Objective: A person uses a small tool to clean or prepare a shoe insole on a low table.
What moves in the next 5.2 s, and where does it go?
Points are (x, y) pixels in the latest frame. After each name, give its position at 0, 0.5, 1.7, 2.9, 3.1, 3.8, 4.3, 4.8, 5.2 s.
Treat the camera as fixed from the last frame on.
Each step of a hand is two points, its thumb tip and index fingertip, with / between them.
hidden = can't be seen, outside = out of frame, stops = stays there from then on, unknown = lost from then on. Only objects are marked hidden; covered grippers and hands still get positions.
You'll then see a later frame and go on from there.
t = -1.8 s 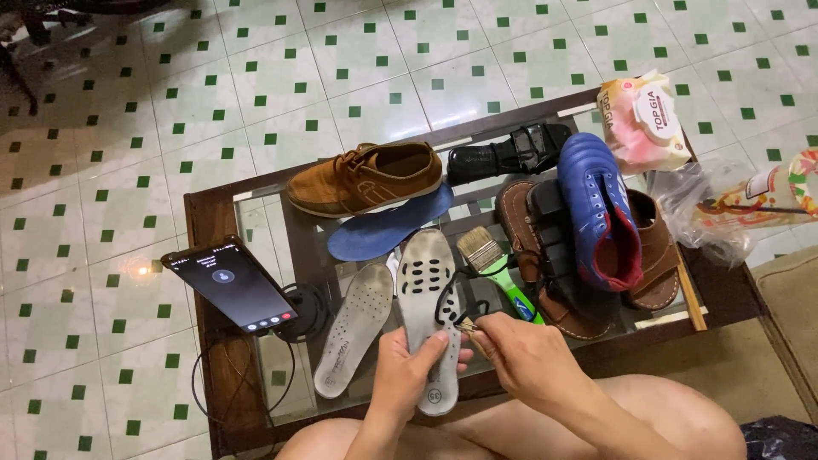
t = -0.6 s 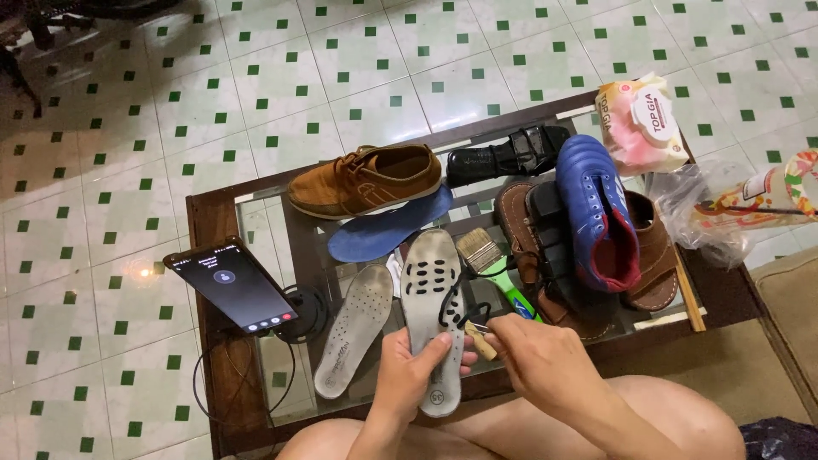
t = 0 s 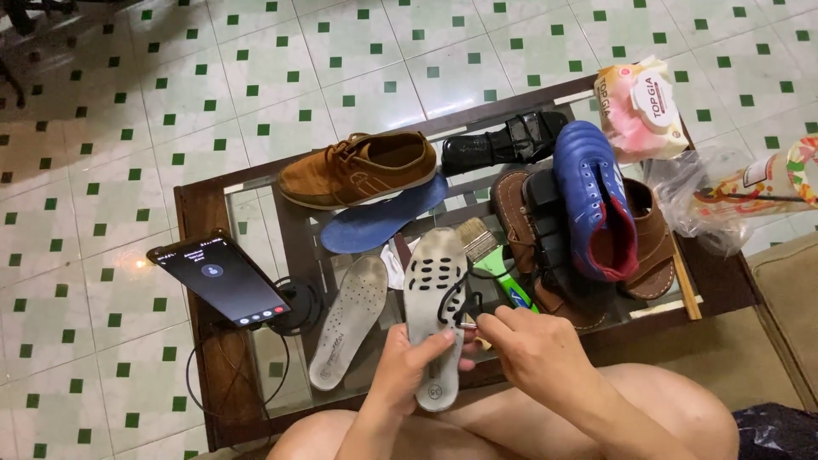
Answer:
right hand: (495, 338)/(484, 329) (480, 333)/(488, 330) (494, 335)/(490, 327) (483, 328)/(492, 328) (482, 328)/(493, 328) (488, 329)/(495, 331) (498, 338)/(490, 330) (489, 331)/(500, 330) (483, 330)/(493, 331)

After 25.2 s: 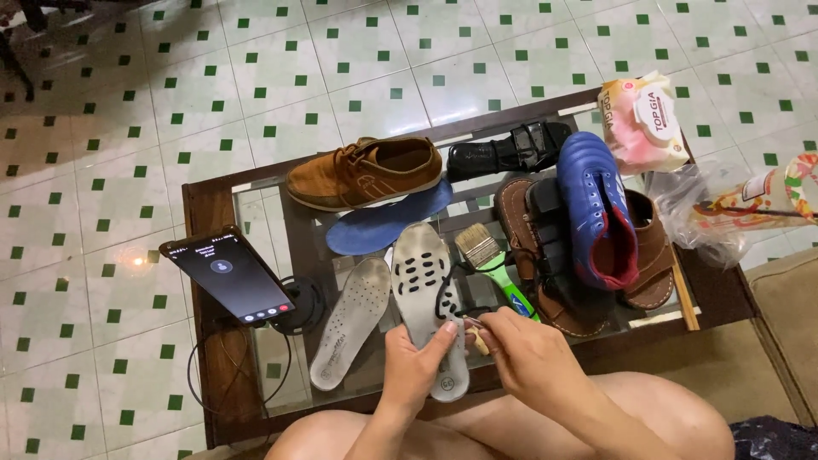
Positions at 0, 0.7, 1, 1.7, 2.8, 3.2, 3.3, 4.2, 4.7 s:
left hand: (451, 328)/(459, 321) (450, 327)/(458, 318) (451, 328)/(459, 319) (451, 328)/(459, 321) (455, 331)/(463, 320) (453, 329)/(460, 313) (451, 329)/(458, 313) (450, 330)/(455, 333) (452, 330)/(451, 347)
right hand: (485, 338)/(480, 325) (502, 338)/(496, 315) (502, 338)/(495, 316) (500, 339)/(492, 319) (493, 340)/(488, 324) (496, 340)/(488, 324) (495, 340)/(489, 324) (486, 333)/(481, 322) (486, 332)/(483, 324)

